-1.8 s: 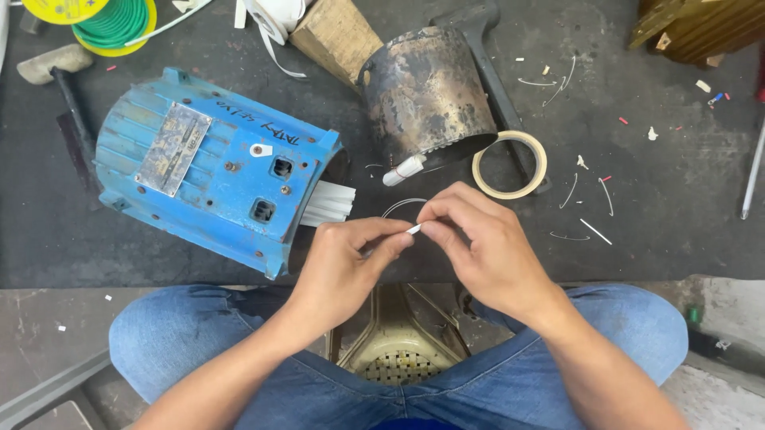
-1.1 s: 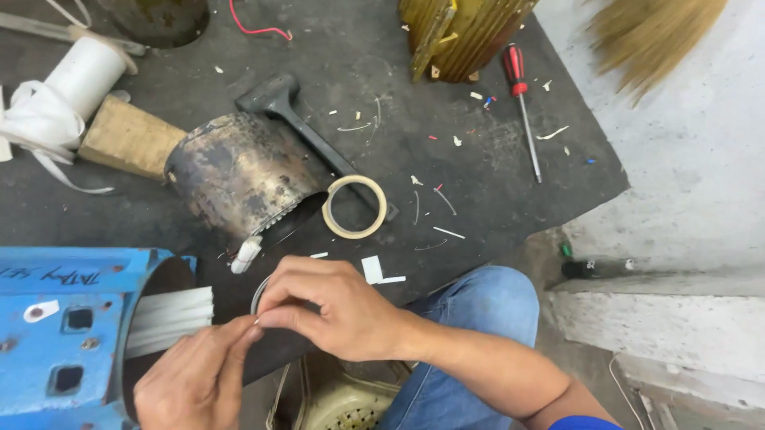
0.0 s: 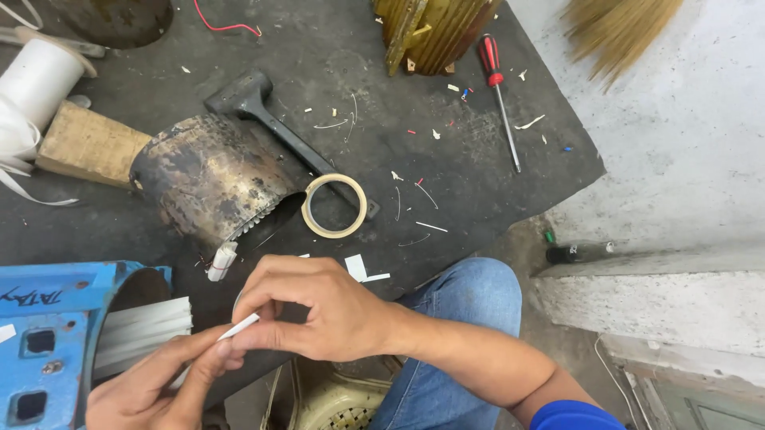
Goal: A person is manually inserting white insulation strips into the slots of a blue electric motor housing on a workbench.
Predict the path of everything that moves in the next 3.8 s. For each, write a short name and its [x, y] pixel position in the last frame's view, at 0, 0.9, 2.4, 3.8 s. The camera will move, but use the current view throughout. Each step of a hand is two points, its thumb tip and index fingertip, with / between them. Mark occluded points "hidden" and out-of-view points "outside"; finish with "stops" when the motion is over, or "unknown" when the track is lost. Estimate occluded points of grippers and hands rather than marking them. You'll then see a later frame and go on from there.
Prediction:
white insulation strip: [237, 328] [235, 293] [235, 326] [235, 320]
left hand: [222, 342]/[237, 324] [211, 331]/[209, 316] [220, 335]/[223, 322] [236, 330]/[224, 314]
right hand: [239, 340]/[237, 326] [245, 301]/[251, 299] [246, 315]/[238, 318] [252, 316]/[232, 311]

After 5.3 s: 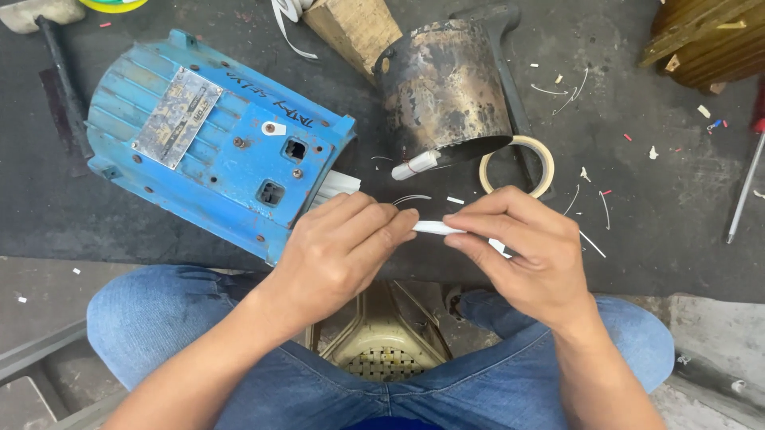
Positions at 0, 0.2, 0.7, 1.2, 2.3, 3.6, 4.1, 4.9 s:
white insulation strip: [411, 199] [411, 199] [411, 199] [411, 199] [411, 199] [416, 213] [464, 243] [490, 226]
white insulation strip: [410, 196] [410, 196] [410, 196] [410, 196] [410, 196] [402, 199] [427, 201] [427, 201]
left hand: [411, 228]/[413, 213] [423, 230]/[423, 211] [414, 225]/[416, 218] [418, 228]/[415, 223] [295, 160]/[306, 158] [308, 157]/[317, 154] [382, 218]/[376, 196] [418, 233]/[416, 210]
right hand: [447, 236]/[445, 220] [436, 235]/[436, 217] [432, 240]/[431, 218] [431, 237]/[433, 227] [428, 216]/[438, 197] [438, 197]/[437, 194] [455, 216]/[455, 212] [435, 229]/[426, 230]

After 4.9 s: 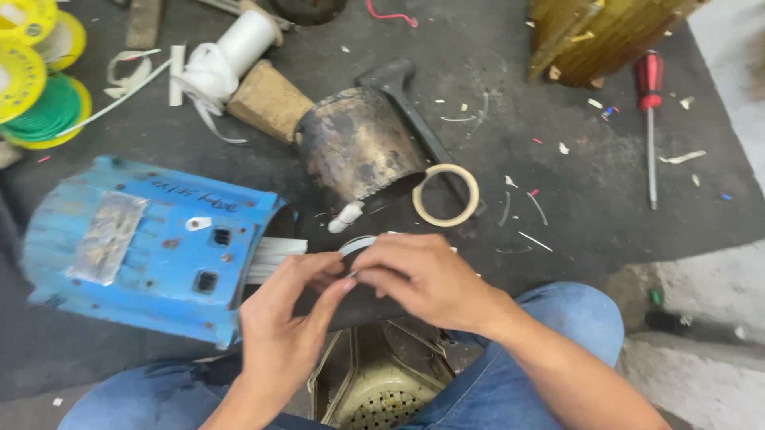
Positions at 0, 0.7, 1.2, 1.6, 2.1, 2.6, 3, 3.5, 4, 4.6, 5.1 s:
white insulation strip: [354, 275] [375, 295] [392, 280] [369, 278] stops
left hand: [346, 281]/[340, 261] [351, 297]/[353, 297] [361, 274]/[364, 276] [362, 279]/[367, 281] [353, 272]/[360, 266] [361, 270]/[367, 277] [362, 273]/[371, 272] [359, 269]/[371, 278] [369, 277]/[371, 280] [356, 268]/[364, 273] [363, 273]/[370, 274]
right hand: [361, 274]/[355, 277] [370, 296]/[358, 288] [374, 278]/[363, 271] [369, 282]/[364, 277] [366, 277]/[359, 269] [371, 274]/[367, 278] [376, 269]/[370, 272] [370, 272]/[365, 278] [379, 275]/[373, 271] [385, 272]/[378, 267] [373, 276]/[369, 275]

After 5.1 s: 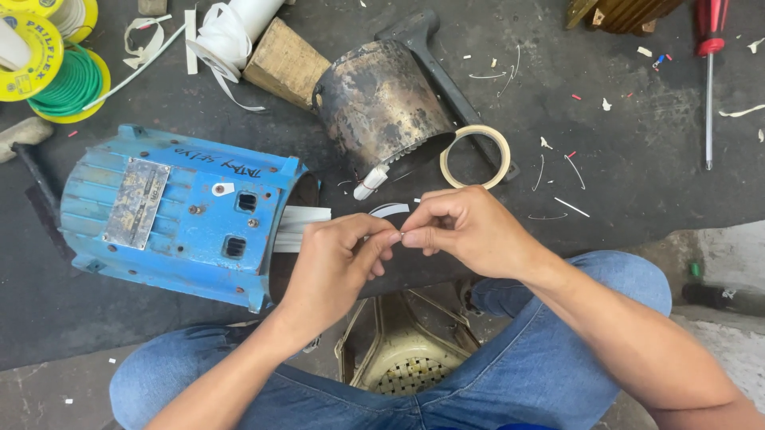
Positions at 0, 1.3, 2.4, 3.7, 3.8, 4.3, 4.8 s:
white insulation strip: [402, 236] [401, 238] [403, 237] [402, 232] [403, 231] [404, 221] [401, 230]
right hand: [404, 240]/[399, 239] [406, 232]/[402, 239] [411, 238]/[413, 243] [414, 231]/[410, 228] [411, 236]/[407, 233] [418, 217]/[409, 219] [407, 218]/[404, 226]

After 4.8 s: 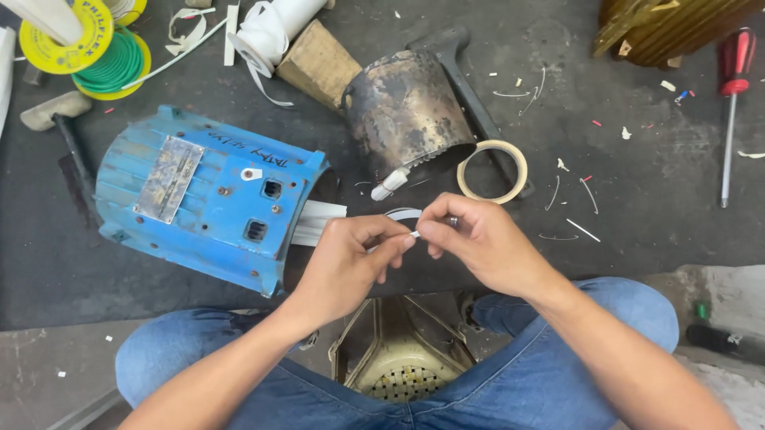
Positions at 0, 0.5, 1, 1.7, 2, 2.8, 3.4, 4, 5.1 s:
white insulation strip: [415, 234] [416, 229] [414, 233] [436, 239] [419, 236] [417, 235] [415, 234] [417, 228] [416, 227]
left hand: [407, 238]/[419, 238] [403, 237]/[420, 236] [416, 239]/[413, 254] [421, 240]/[425, 230] [417, 240]/[423, 227] [411, 243]/[418, 229] [407, 237]/[415, 234] [404, 240]/[411, 221] [400, 233]/[405, 223]
right hand: [422, 224]/[418, 231] [413, 229]/[413, 232] [418, 231]/[421, 238] [438, 222]/[420, 221] [420, 244]/[411, 238] [425, 239]/[413, 232] [421, 233]/[412, 232] [425, 228]/[419, 219] [434, 226]/[423, 220]

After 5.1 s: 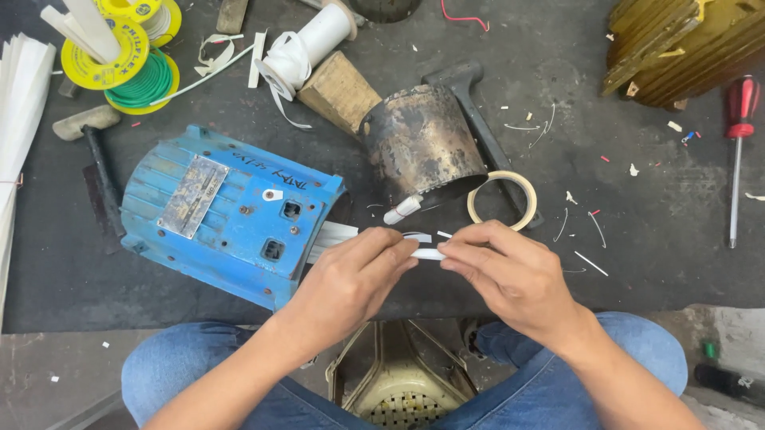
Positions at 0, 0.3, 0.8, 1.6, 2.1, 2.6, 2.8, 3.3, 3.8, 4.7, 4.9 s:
left hand: [412, 260]/[417, 251] [417, 269]/[425, 250] [418, 266]/[424, 263] [423, 267]/[429, 255] [421, 273]/[427, 263] [427, 268]/[430, 255] [423, 272]/[427, 260] [416, 267]/[422, 257] [421, 271]/[423, 254] [407, 265]/[394, 234] [326, 217]/[317, 191]
right hand: [446, 255]/[436, 249] [435, 272]/[435, 252] [432, 261]/[428, 261] [437, 261]/[431, 259] [433, 255]/[429, 257] [440, 264]/[435, 257] [441, 263]/[436, 261] [445, 268]/[440, 259] [436, 273]/[442, 260] [469, 250]/[468, 236] [463, 252]/[462, 245]

